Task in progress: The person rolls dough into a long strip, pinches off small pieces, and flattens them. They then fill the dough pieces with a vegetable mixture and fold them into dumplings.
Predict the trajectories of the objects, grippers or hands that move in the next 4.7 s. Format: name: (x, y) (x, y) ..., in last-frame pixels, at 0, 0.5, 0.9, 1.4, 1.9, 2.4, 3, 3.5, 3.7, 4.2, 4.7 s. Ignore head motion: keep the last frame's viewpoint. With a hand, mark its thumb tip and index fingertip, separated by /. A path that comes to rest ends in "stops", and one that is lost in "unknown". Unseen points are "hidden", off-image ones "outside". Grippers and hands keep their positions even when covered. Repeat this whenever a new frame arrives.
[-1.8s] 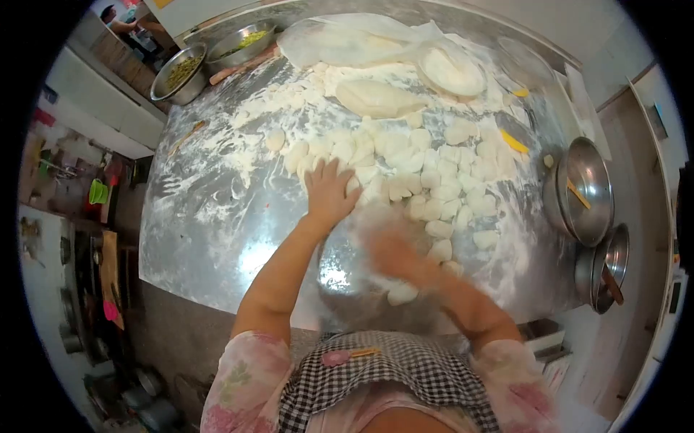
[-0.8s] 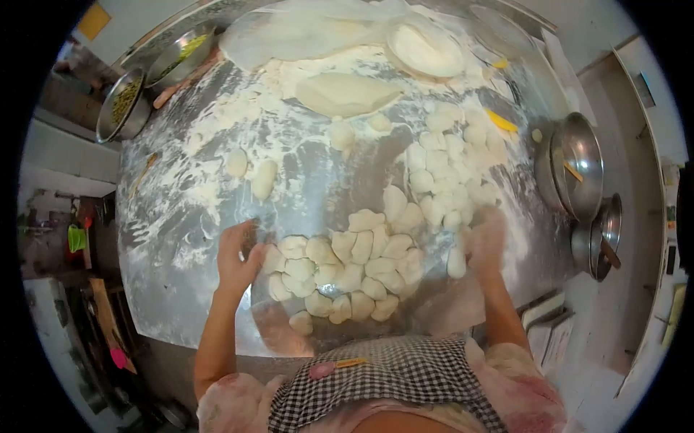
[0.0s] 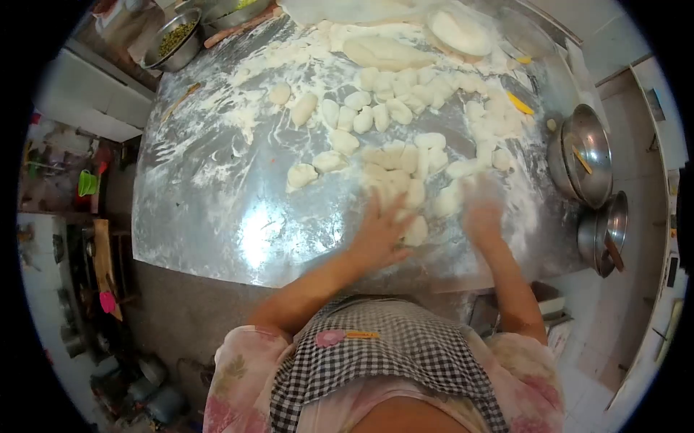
round dough piece: (301, 175) (294, 174) (306, 193) (321, 215) (335, 235) stops
oblong dough piece: (304, 108) (304, 108) (304, 108) (304, 108) (307, 174) (320, 211) stops
round dough piece: (280, 94) (280, 94) (280, 94) (280, 94) (280, 94) (318, 131) (318, 166) stops
left hand: (408, 250)/(415, 214) (299, 191)/(288, 164) (331, 217)/(331, 199) (355, 229)/(357, 200) (306, 182)/(313, 159) (316, 136)/(316, 121) unknown
right hand: (468, 211)/(465, 185) (441, 262)/(438, 243) (465, 255)/(464, 242) (477, 245)/(478, 228) (476, 245)/(477, 226) (474, 245)/(477, 226) (475, 244)/(478, 225) (475, 248)/(480, 227) (478, 244)/(482, 226) (484, 245)/(485, 236) (605, 265)/(604, 260)

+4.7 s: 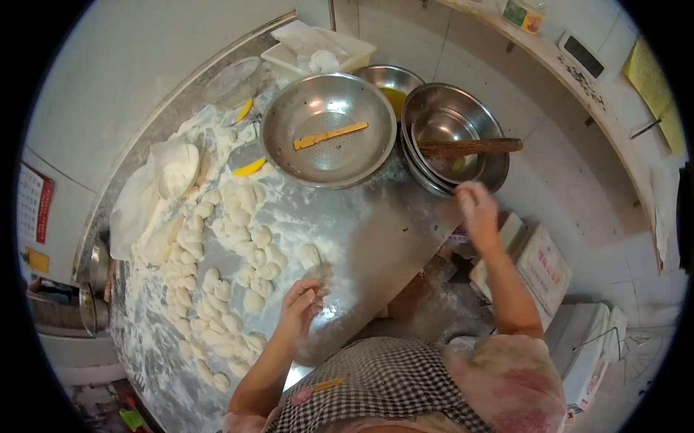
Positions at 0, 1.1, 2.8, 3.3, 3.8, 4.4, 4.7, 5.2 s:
pen on a string: (645, 129) (645, 129) (645, 129) (645, 129) (645, 129) (669, 157) hidden hidden
left hand: (312, 291)/(317, 284) (392, 235)/(393, 229) unknown
right hand: (462, 195)/(459, 189) (476, 134)/(478, 128) unknown

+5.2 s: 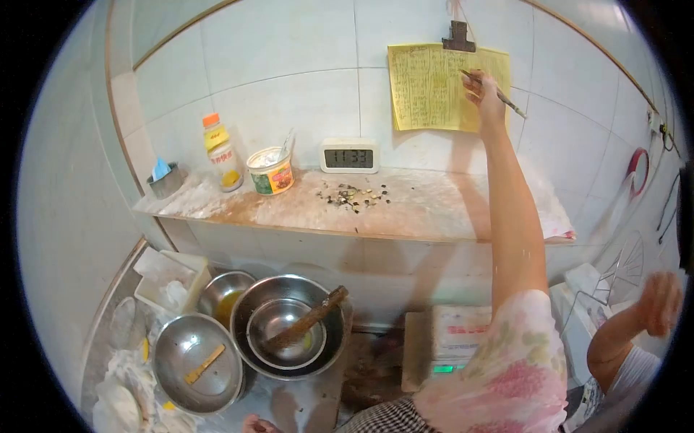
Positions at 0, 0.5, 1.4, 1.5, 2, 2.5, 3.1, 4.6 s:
left hand: (249, 431)/(257, 418) (257, 418)/(263, 405) (258, 419)/(263, 404) (256, 428)/(262, 413) outside outside unknown
right hand: (477, 75)/(472, 74) (463, 83)/(463, 84) (472, 82)/(471, 82) (478, 79)/(474, 79) (363, 138)/(333, 134) outside outside unknown

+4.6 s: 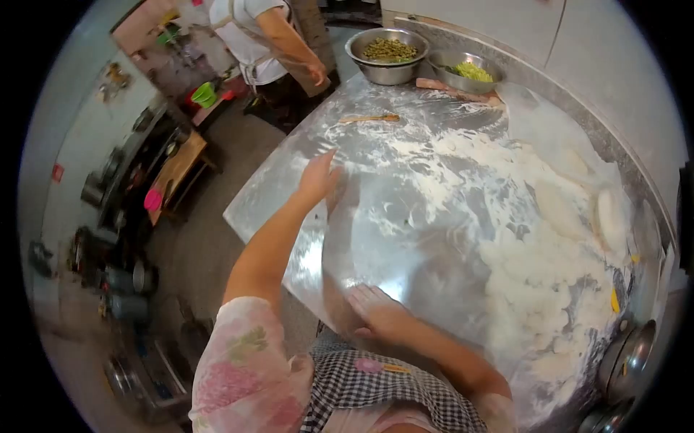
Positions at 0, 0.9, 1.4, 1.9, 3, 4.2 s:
brown wooden filling spatula: (369, 119) (312, 99) (340, 104) (398, 120) (398, 120) hidden
steel bowl of chopped beans and scallions: (387, 50) (387, 50) (387, 50) (384, 52) (336, 39) outside
left hand: (336, 170)/(333, 152) (296, 109)/(295, 108) (315, 110)/(315, 109) (354, 52)/(353, 58) (287, 50)/(293, 52) (555, 427)/(562, 418)
right hand: (360, 329)/(354, 296) (441, 143)/(456, 139) (416, 122)/(420, 117) (427, 167)/(441, 155) (435, 180)/(442, 174) outside

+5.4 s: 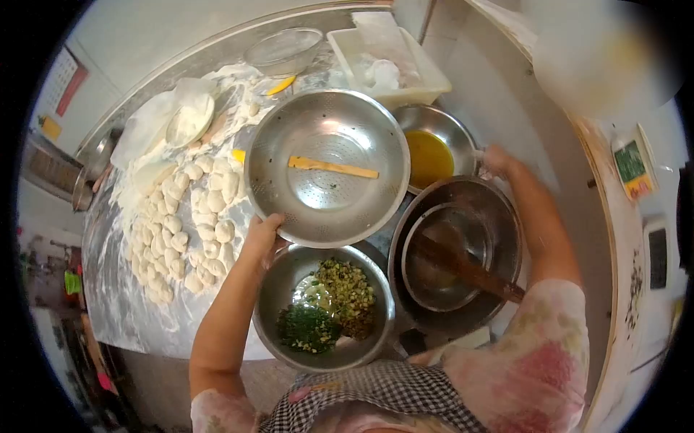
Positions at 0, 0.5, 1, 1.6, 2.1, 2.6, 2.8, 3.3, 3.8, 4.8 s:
perforated steel colander: (327, 168) (306, 157) (249, 100) (232, 154) (186, 226) (192, 210) (213, 193) (265, 173) (303, 129) (164, 419)
yellow bamboo filling spatula: (332, 168) (317, 161) (256, 102) (225, 172) (175, 236) (193, 214) (218, 195) (283, 175) (294, 166) (163, 416)
steel mixing bowl: (354, 204) (354, 204) (354, 204) (354, 204) (346, 172) (377, 98) (433, 91) (463, 103) (452, 72) (174, 416)
left hand: (283, 215)/(281, 205) (252, 207)/(251, 201) (191, 167)/(198, 163) (190, 222)/(195, 212) (169, 289)/(167, 272) (169, 281)/(165, 261) (181, 269)/(179, 249) (215, 257)/(211, 234) (226, 218)/(227, 200) outside
right hand: (474, 155)/(476, 159) (481, 161)/(479, 162) (521, 169)/(515, 173) (440, 142)/(439, 131) (365, 141)/(370, 127) (434, 77)/(436, 70) (496, 84)/(504, 79) (526, 125)/(533, 109) (463, 108)/(468, 107) (159, 402)/(163, 400)

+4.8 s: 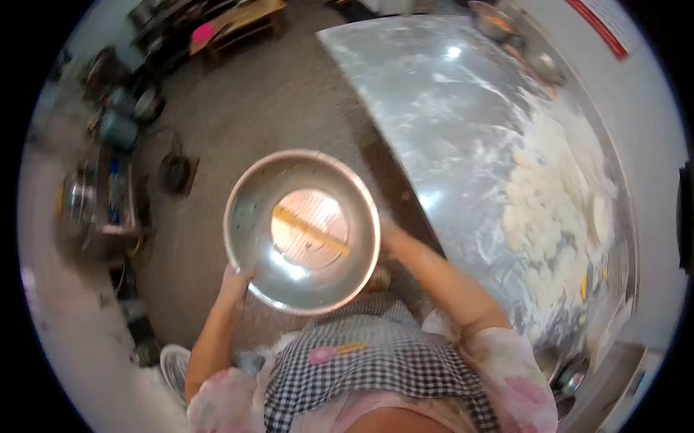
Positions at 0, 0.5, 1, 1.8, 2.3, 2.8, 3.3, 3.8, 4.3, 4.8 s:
perforated steel colander: (303, 232) (330, 173) (322, 156) (358, 152) (354, 158) (354, 158) hidden hidden hidden hidden
yellow bamboo filling spatula: (310, 231) (314, 177) (404, 56) (418, 49) (399, 62) (451, 126) (523, 268) (539, 243) (525, 261) (527, 238)
steel mixing bowl: (303, 236) (331, 179) (321, 159) (357, 153) (351, 160) (351, 160) hidden hidden hidden hidden
steel bowl of orange filling: (493, 22) (493, 22) (493, 22) (493, 22) (493, 22) (493, 22) (493, 22) (493, 22) (492, 21) (478, 15)
left hand: (254, 270)/(254, 254) (294, 225)/(288, 213) (304, 175)/(296, 178) (341, 164)/(340, 168) (279, 163)/(278, 166) (281, 119)/(279, 114) (435, 117)/(438, 108) (499, 66)/(498, 60) (488, 19)/(486, 23) (470, 11)/(467, 14)
right hand: (347, 227)/(343, 226) (333, 181)/(334, 181) (403, 65)/(407, 66) (407, 66)/(410, 68) (400, 69)/(405, 68) (443, 143)/(444, 145) (509, 270)/(503, 274) (529, 242)/(521, 244) (510, 254)/(504, 261) (520, 233)/(512, 240)

